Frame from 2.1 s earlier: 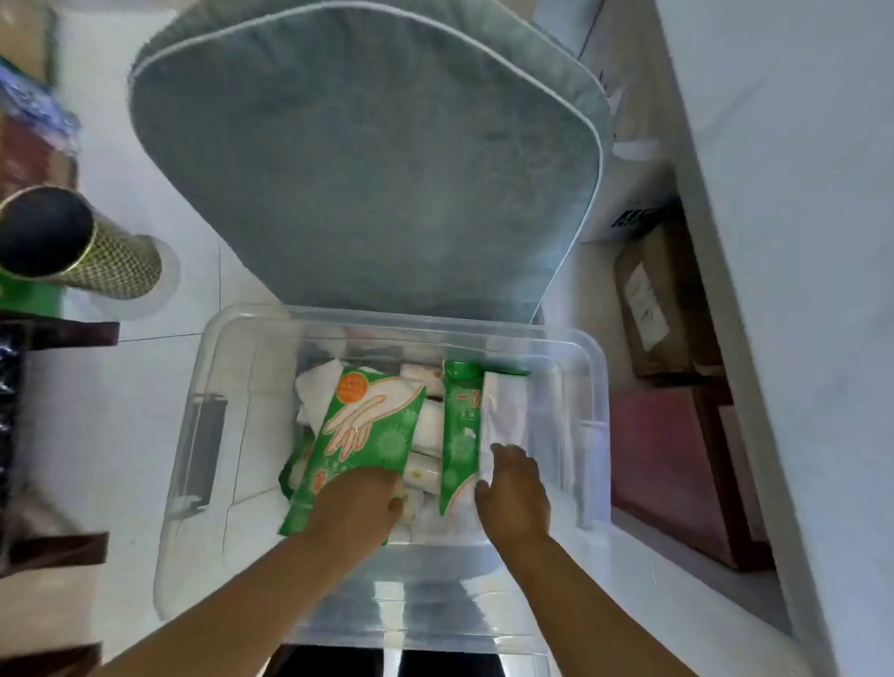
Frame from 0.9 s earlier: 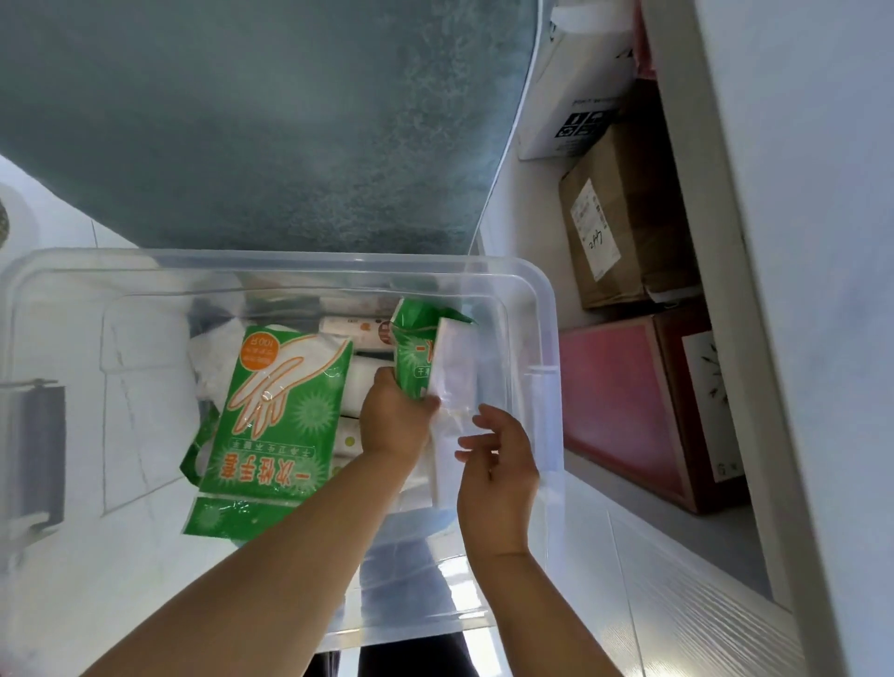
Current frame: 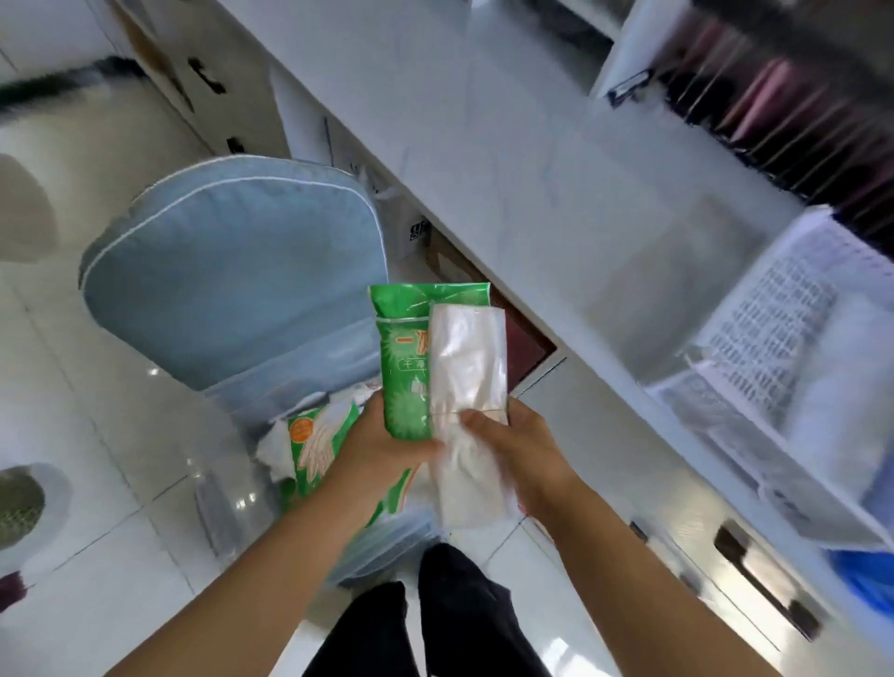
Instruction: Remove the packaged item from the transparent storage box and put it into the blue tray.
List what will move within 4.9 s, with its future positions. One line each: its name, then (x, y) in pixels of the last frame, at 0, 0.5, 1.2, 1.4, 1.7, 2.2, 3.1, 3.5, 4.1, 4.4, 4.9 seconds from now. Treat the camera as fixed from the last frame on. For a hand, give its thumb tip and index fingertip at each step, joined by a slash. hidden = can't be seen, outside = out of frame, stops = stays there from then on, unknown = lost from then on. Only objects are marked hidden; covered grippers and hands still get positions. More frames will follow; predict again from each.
green disposable glove packet: (409, 391) (783, 442) outside outside outside outside outside outside outside outside outside
rubber-banded bundle of clear bags: (469, 413) (838, 512) outside outside outside outside outside stops
left hand: (446, 457)/(429, 402) (817, 554)/(798, 463) outside outside outside outside outside outside outside outside outside
right hand: (460, 418)/(463, 411) (856, 513)/(846, 492) outside outside outside outside outside outside outside outside outside

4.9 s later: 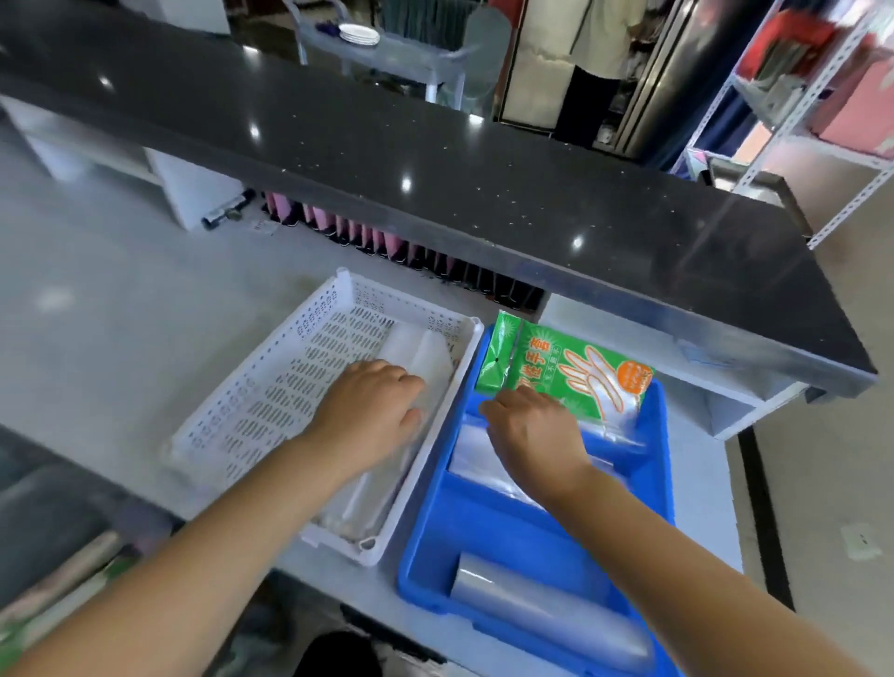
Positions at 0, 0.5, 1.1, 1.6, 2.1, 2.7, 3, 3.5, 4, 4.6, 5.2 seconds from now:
green disposable glove packet: hidden outside outside outside outside outside outside outside outside outside (302, 508)
left hand: (416, 403)/(414, 398) (63, 635)/(72, 625) outside outside outside outside outside outside outside outside (182, 419)/(170, 437)
right hand: (521, 453)/(505, 441) (276, 547)/(242, 552) outside outside outside outside (41, 607)/(40, 604) (22, 627)/(14, 626) outside outside (367, 515)/(406, 530)

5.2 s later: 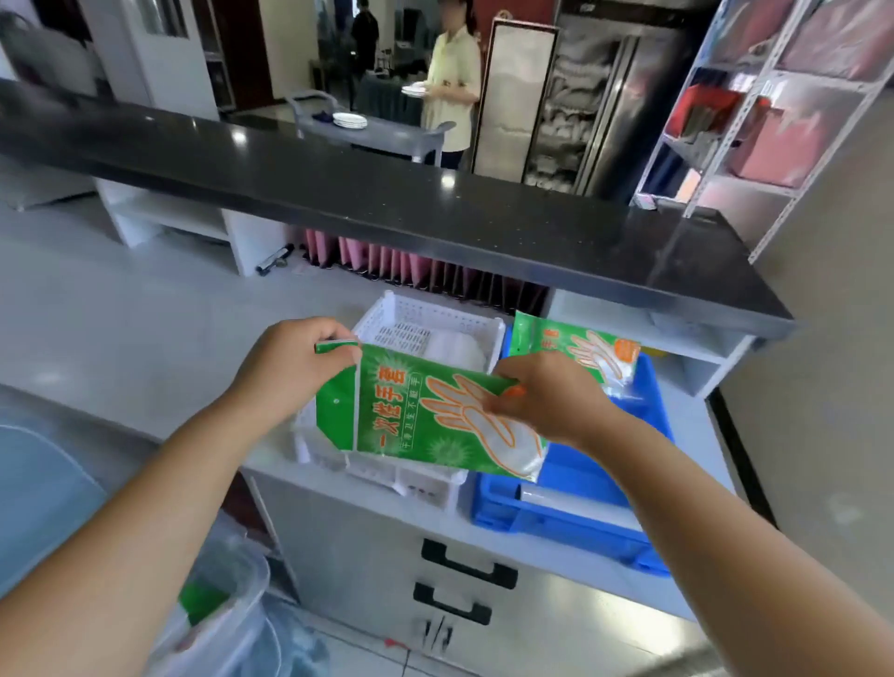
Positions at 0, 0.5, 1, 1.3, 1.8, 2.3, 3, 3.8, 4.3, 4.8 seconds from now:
green disposable glove packet: (430, 412) (629, 320) (597, 322) (599, 330) (579, 325) (564, 367) (562, 367) (568, 349) stops
loose clear plastic gloves: hidden (596, 382) (596, 382) (594, 384) (601, 377) (602, 407) (613, 394) (602, 358) (580, 358) (562, 372)
left hand: (358, 351)/(360, 356) (541, 369)/(543, 356) (568, 375)/(551, 380) (562, 380)/(549, 382) (528, 379)/(543, 374) (535, 421)/(556, 414) (546, 409)/(565, 397) (538, 373)/(554, 362) (543, 346)/(550, 348) (543, 350)/(552, 330)
right hand: (480, 401)/(508, 404) (694, 331)/(711, 338) (648, 326)/(660, 328) (647, 329)/(656, 330) (631, 316)/(640, 316) (594, 352)/(599, 352) (586, 330)/(592, 344) (594, 331)/(587, 328) (628, 359)/(619, 362) (591, 381)/(593, 381)

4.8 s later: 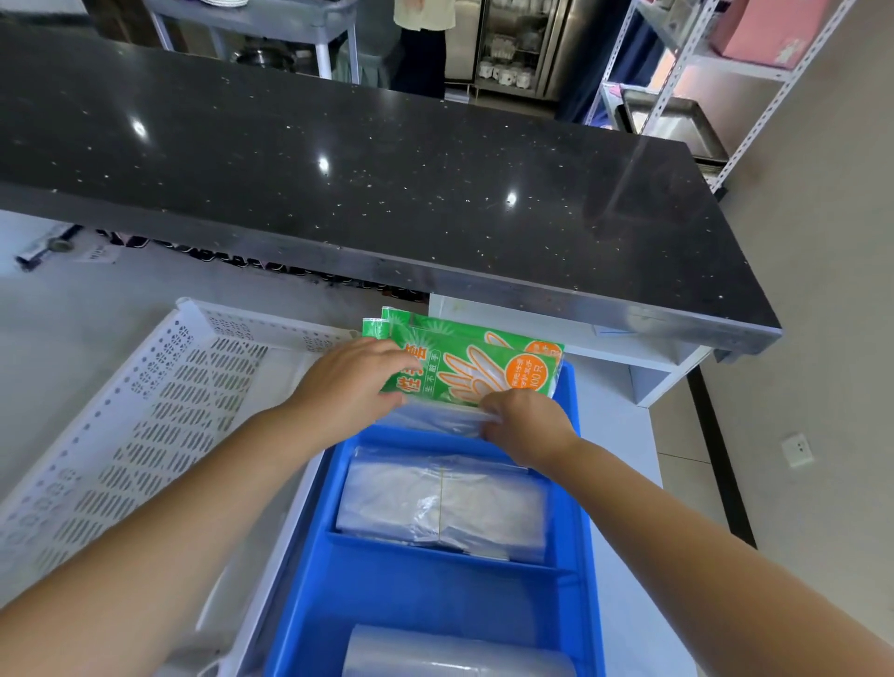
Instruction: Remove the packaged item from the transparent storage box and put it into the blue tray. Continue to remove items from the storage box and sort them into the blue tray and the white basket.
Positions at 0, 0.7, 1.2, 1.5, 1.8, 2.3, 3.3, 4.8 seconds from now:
left hand: (404, 394)/(420, 358) (371, 383)/(388, 372) (157, 541)/(178, 518) outside outside outside outside outside
right hand: (483, 426)/(489, 421) (546, 410)/(528, 395) (327, 482)/(319, 487) outside outside outside outside outside

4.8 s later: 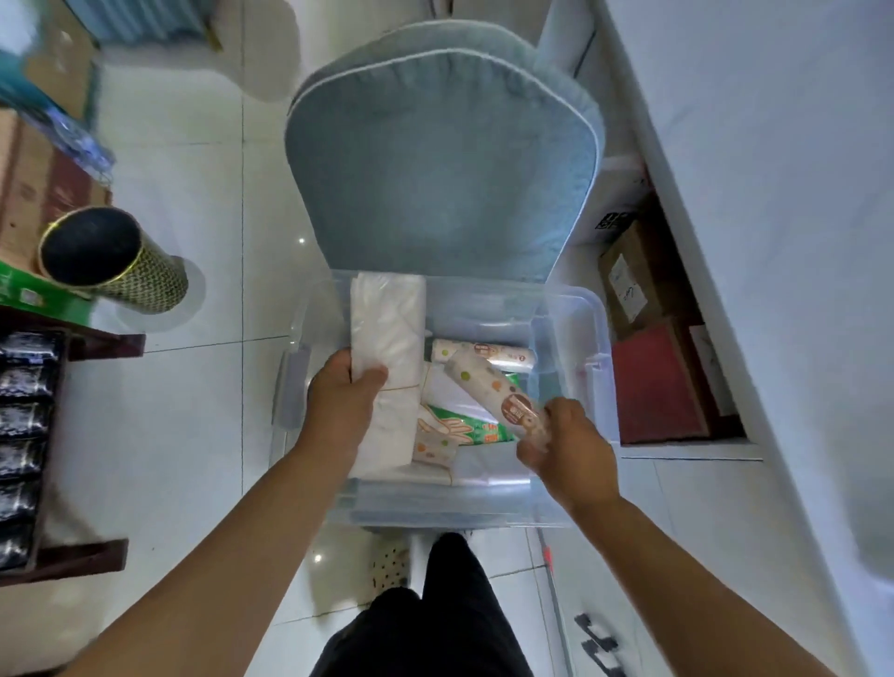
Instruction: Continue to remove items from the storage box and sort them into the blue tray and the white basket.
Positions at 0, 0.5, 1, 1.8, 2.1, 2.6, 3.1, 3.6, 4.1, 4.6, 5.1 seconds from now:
rubber-banded bundle of clear bags: (387, 377) (551, 368) outside outside outside outside outside outside outside outside outside
bag roll with printed label: (497, 396) (761, 509) outside outside outside stops
left hand: (381, 366)/(381, 351) (613, 390)/(624, 385) outside outside unknown
right hand: (519, 446)/(541, 421) outside outside outside outside unknown

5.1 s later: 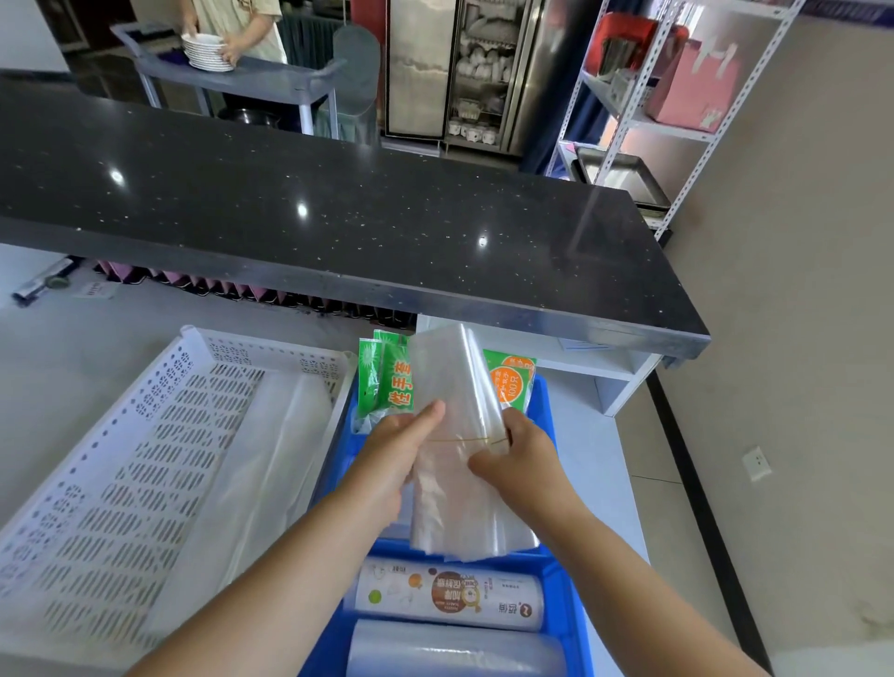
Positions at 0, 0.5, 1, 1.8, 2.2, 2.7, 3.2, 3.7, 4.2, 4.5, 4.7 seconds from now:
rubber-banded bundle of clear bags: (447, 438) (436, 432) (450, 455) (522, 445) (490, 406) (426, 488) (424, 490) (434, 477) (449, 470) stops
rubber-banded bundle of clear bags: (471, 440) (458, 438) (466, 453) (532, 443) (503, 403) (429, 465) (423, 467) (433, 457) (449, 456) stops
loose folded clear bags: (398, 519) (398, 519) (398, 519) (398, 519) (477, 519) (452, 530) (459, 524) (449, 515) (443, 510) stops
left hand: (443, 404)/(444, 416) (438, 394)/(458, 394) (419, 366)/(445, 380) (423, 513)/(426, 469) (434, 503)/(430, 503) (413, 608)/(424, 566) (433, 527)/(415, 515) (395, 499)/(401, 491) (397, 523)/(401, 468) (385, 524)/(399, 468) (393, 529)/(404, 495)
right hand: (474, 454)/(476, 436) (455, 444)/(478, 440) (445, 474)/(465, 455) (547, 455)/(551, 442) (520, 413)/(525, 404) (455, 479)/(452, 469) (451, 486)/(447, 472) (461, 468)/(441, 438) (500, 482)/(493, 466) (495, 485)/(498, 476) (469, 508)/(471, 482)

